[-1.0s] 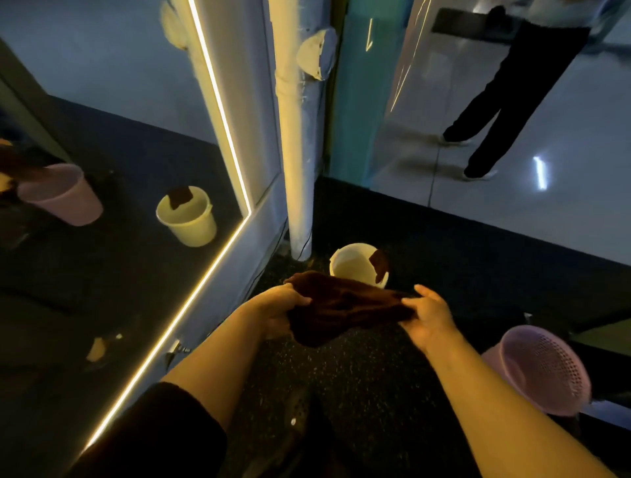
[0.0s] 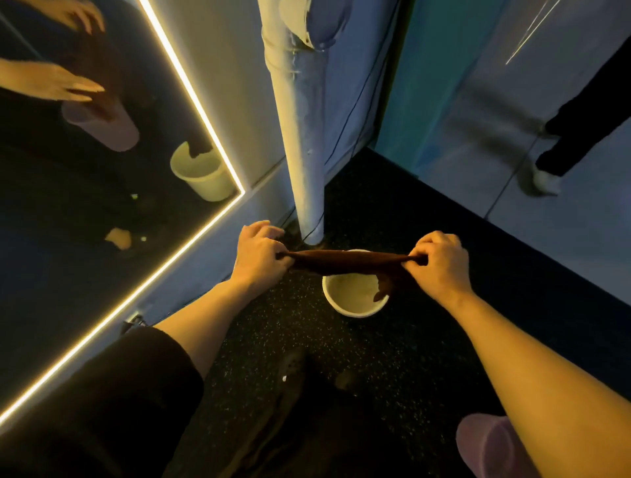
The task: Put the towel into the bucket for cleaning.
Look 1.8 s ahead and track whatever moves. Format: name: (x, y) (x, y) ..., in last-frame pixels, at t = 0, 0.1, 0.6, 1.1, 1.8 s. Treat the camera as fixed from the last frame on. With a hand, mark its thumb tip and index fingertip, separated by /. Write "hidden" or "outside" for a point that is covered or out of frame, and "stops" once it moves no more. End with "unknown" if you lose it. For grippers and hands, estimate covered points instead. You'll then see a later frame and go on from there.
dark brown towel: (348, 261) (347, 266) (321, 309) (321, 300) (323, 285)
left hand: (289, 255)/(288, 252) (303, 247)/(303, 255) (316, 307)/(326, 300) (310, 295)/(308, 283) (322, 301)/(325, 298)
right hand: (407, 261)/(410, 261) (393, 253)/(398, 261) (330, 302)/(340, 291) (335, 288)/(336, 286) (329, 304)/(331, 296)

